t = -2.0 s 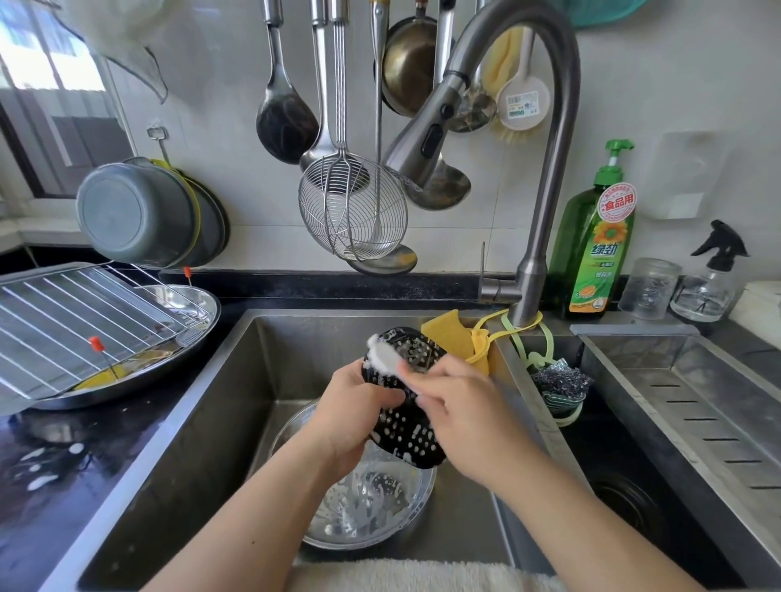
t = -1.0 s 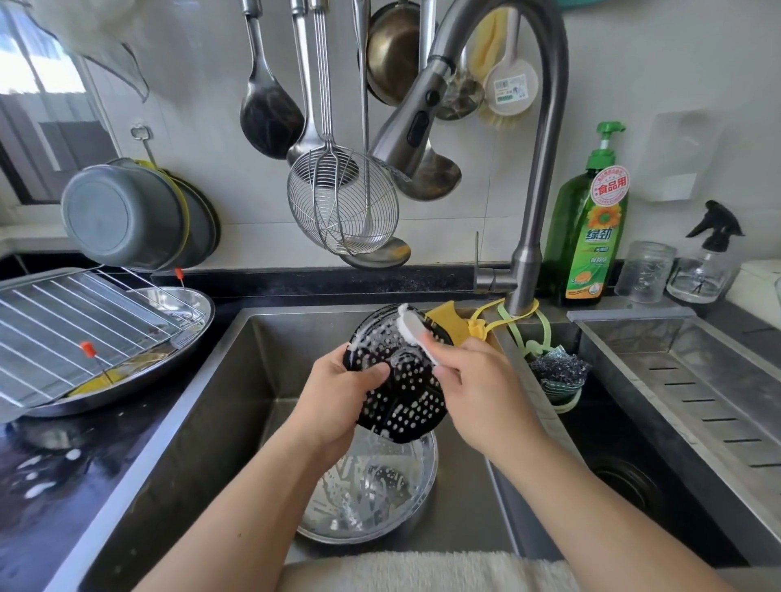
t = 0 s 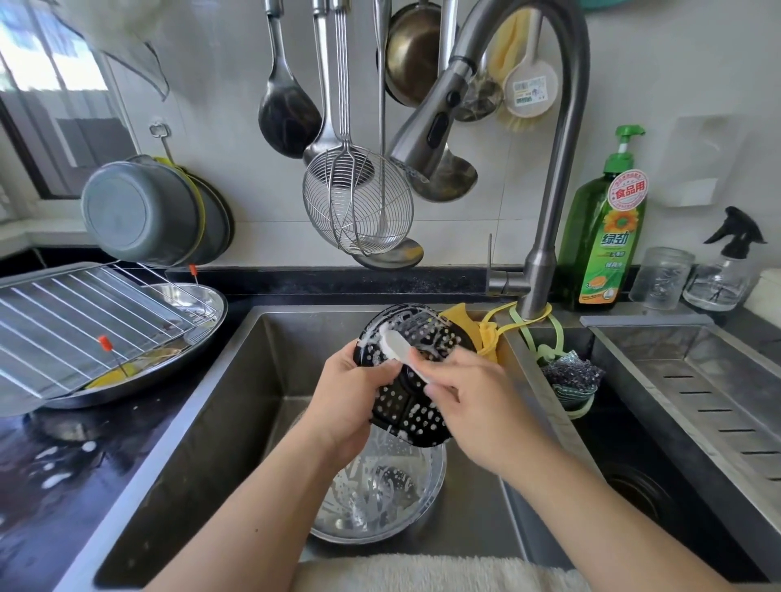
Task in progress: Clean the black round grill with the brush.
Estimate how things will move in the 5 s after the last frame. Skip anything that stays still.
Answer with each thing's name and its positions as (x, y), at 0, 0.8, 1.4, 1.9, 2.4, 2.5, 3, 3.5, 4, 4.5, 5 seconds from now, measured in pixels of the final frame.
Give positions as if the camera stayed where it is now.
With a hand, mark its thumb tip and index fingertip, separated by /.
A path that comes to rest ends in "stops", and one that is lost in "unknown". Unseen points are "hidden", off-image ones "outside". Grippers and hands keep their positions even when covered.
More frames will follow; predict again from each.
black round perforated grill: (411, 375) (417, 375) (418, 384) (422, 377) (409, 334) (401, 330) (403, 327) (405, 334) (392, 332) (386, 329) (380, 312)
small white brush: (405, 354) (438, 338) (416, 350) (406, 348) (411, 343) (379, 375) (406, 347) (439, 323) (416, 338) (411, 346) (413, 344)
left hand: (398, 370)/(402, 354) (398, 373)/(403, 342) (407, 381)/(408, 354) (407, 391)/(418, 359) (383, 352)/(416, 322) (368, 333)/(409, 314) (361, 329)/(392, 324) (375, 338)/(385, 324) (363, 335)/(373, 322) (360, 331)/(386, 324) (353, 325)/(395, 319)
right hand: (428, 382)/(409, 338) (464, 364)/(444, 324) (441, 374)/(416, 341) (434, 371)/(407, 335) (435, 372)/(412, 333) (412, 394)/(381, 362) (433, 374)/(409, 336) (458, 357)/(445, 315) (439, 368)/(423, 327) (429, 378)/(413, 337) (432, 374)/(416, 331)

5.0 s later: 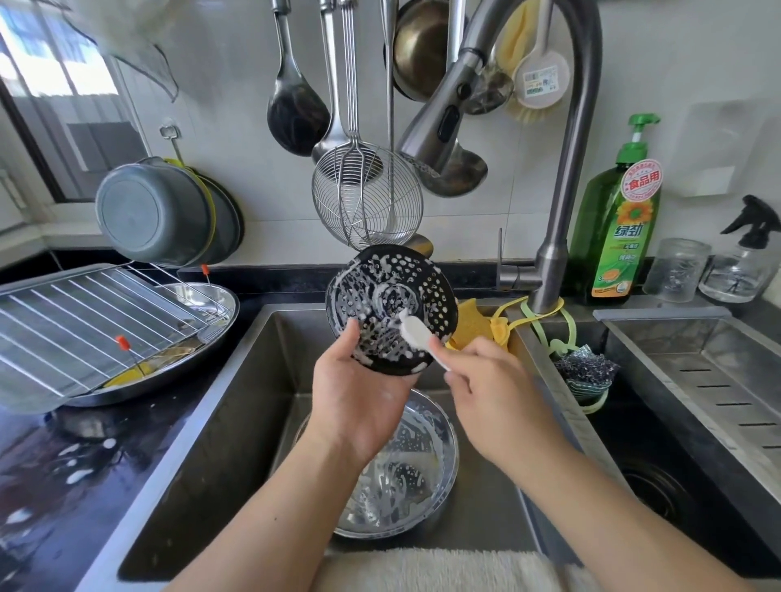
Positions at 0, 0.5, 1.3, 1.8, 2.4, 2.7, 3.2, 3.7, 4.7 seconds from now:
black round perforated grill: (392, 309) (394, 300) (393, 337) (402, 345) (402, 346) (395, 348) (420, 355) (425, 371) (421, 369)
small white brush: (425, 341) (392, 363) (404, 388) (434, 362) (422, 371) (423, 373) (418, 354) (466, 325) (440, 331)
left hand: (365, 322)/(406, 316) (363, 322)/(411, 314) (359, 342)/(388, 343) (367, 338)/(390, 340) (367, 336)/(392, 341) (362, 337)/(387, 341) (370, 326)/(410, 342) (399, 337)/(403, 343) (398, 335)/(405, 343)
right hand: (445, 370)/(427, 327) (425, 387)/(396, 354) (437, 393)/(405, 378) (462, 377)/(434, 352) (450, 384)/(423, 358) (452, 387)/(424, 360) (445, 373)/(422, 339) (491, 348)/(476, 316) (464, 360)/(451, 322)

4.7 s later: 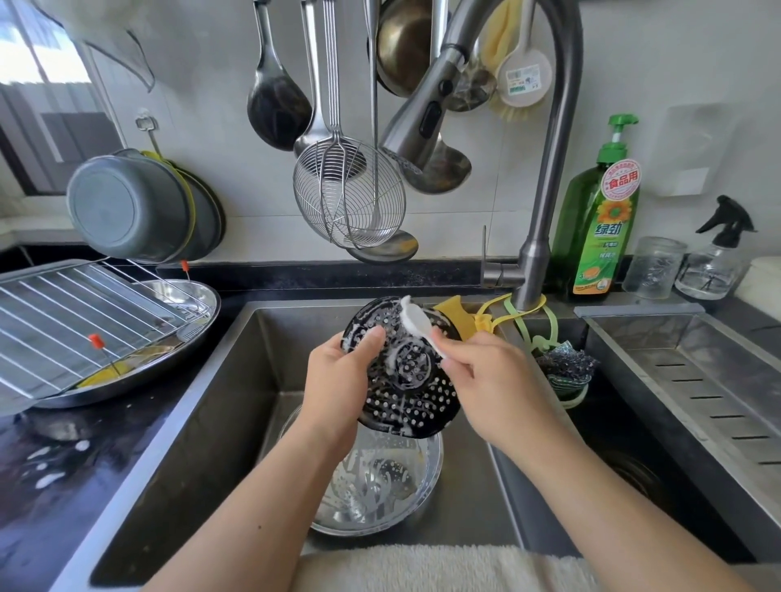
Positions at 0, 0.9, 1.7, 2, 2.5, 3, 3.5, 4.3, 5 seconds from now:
black round perforated grill: (404, 366) (398, 366) (379, 345) (386, 343) (387, 347) (393, 349) (382, 344) (370, 342) (392, 352)
small white brush: (423, 328) (456, 328) (445, 328) (455, 323) (417, 324) (438, 318) (447, 319) (411, 334) (430, 320)
left hand: (381, 332)/(388, 340) (370, 334)/(376, 337) (350, 318)/(356, 321) (355, 316)/(365, 319) (362, 320)/(372, 324) (368, 319)/(377, 327) (354, 318)/(361, 320) (340, 319)/(343, 313) (365, 321)/(359, 304)
right hand: (447, 357)/(434, 319) (478, 349)/(464, 321) (464, 355)/(451, 324) (472, 350)/(462, 318) (437, 356)/(426, 318) (452, 350)/(441, 313) (464, 346)/(453, 311) (433, 364)/(419, 326) (454, 349)/(438, 313)

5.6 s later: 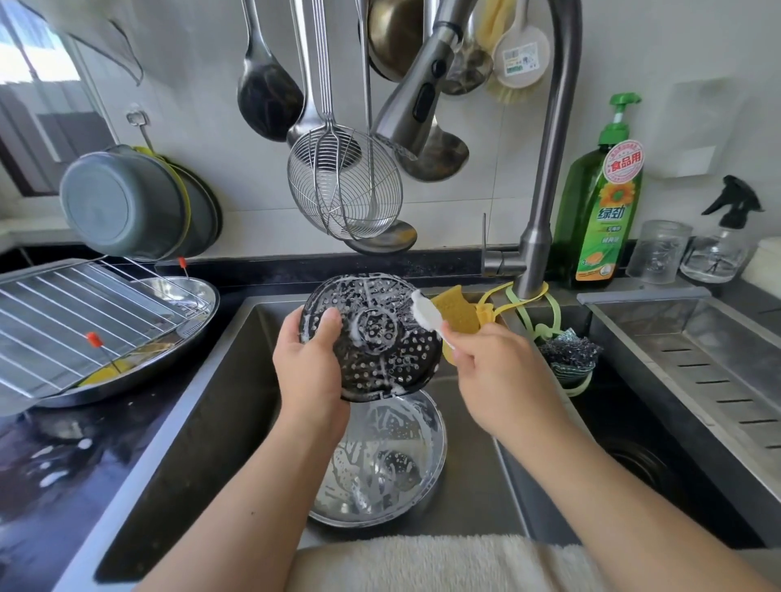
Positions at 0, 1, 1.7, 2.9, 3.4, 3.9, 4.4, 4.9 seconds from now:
black round perforated grill: (372, 336) (363, 343) (351, 344) (334, 346) (355, 340) (351, 337) (352, 327) (422, 352)
small white brush: (433, 320) (410, 351) (378, 384) (374, 378) (432, 330) (379, 368) (377, 375) (406, 339)
left hand: (338, 312)/(334, 304) (330, 317)/(329, 313) (317, 323)/(314, 320) (301, 342)/(297, 342) (321, 320)/(319, 315) (316, 326)/(317, 321) (334, 345)/(329, 333) (383, 343)/(400, 333)
right hand: (458, 345)/(439, 312) (435, 371)/(409, 349) (407, 396)/(380, 376) (405, 388)/(376, 363) (457, 353)/(436, 325) (409, 381)/(384, 356) (407, 386)/(377, 361) (432, 359)/(410, 325)

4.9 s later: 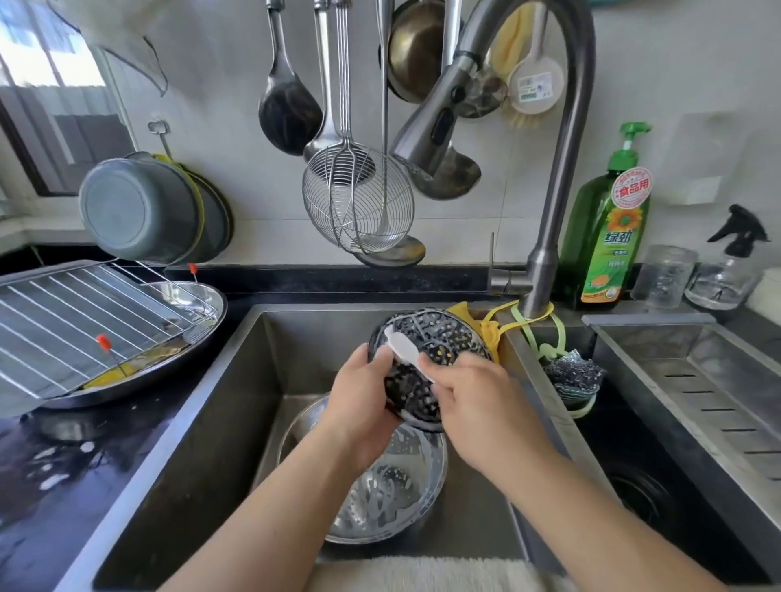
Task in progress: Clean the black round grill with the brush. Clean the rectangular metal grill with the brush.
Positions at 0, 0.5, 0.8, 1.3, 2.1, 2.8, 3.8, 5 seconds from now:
black round perforated grill: (427, 367) (417, 381) (351, 438) (371, 460) (348, 465) stops
small white brush: (411, 354) (444, 343) (421, 385) (423, 399) (186, 353) (226, 343) (257, 401) (11, 506)
rectangular metal wire grill: (87, 323) (87, 323) (87, 323) (87, 323) (87, 323) (83, 297) (180, 538) (203, 579)
left hand: (389, 357)/(406, 348) (388, 384)/(394, 354) (317, 420)/(333, 414) (314, 454)/(323, 464) outside outside outside outside
right hand: (437, 375)/(416, 341) (467, 369)/(448, 341) (447, 395)/(427, 377) (450, 420)/(423, 399) (230, 379)/(240, 403) (257, 369)/(261, 389) (290, 440)/(286, 457) (38, 494)/(31, 490)

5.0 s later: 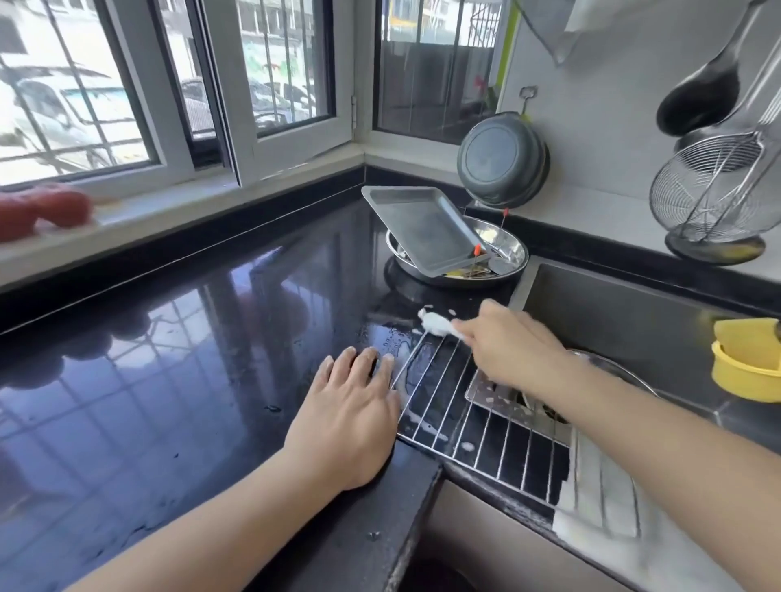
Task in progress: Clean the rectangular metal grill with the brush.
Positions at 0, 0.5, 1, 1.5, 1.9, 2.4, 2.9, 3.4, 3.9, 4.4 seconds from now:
small white brush: (445, 327) (448, 337) (428, 342) (427, 378) (424, 402) (434, 364) (454, 327) (448, 332) (450, 311) (451, 321)
rectangular metal wire grill: (512, 425) (507, 425) (495, 408) (493, 403) (492, 401) (494, 398) (497, 398) (487, 403) (430, 377) (432, 378)
left hand: (393, 389)/(389, 352) (423, 407)/(434, 372) (438, 410)/(416, 343) (447, 420)/(406, 326) (452, 430)/(406, 328) (456, 440)/(413, 335) (455, 428)/(413, 340) (439, 407)/(446, 358) (430, 405)/(410, 353) (433, 403)/(406, 350)
right hand: (467, 327)/(450, 323) (473, 344)/(456, 337) (447, 343)/(433, 340) (442, 373)/(429, 370) (440, 399)/(422, 396) (452, 365)/(434, 359) (475, 328)/(458, 322) (471, 346)/(459, 340) (469, 334)/(466, 320) (472, 347)/(463, 330)

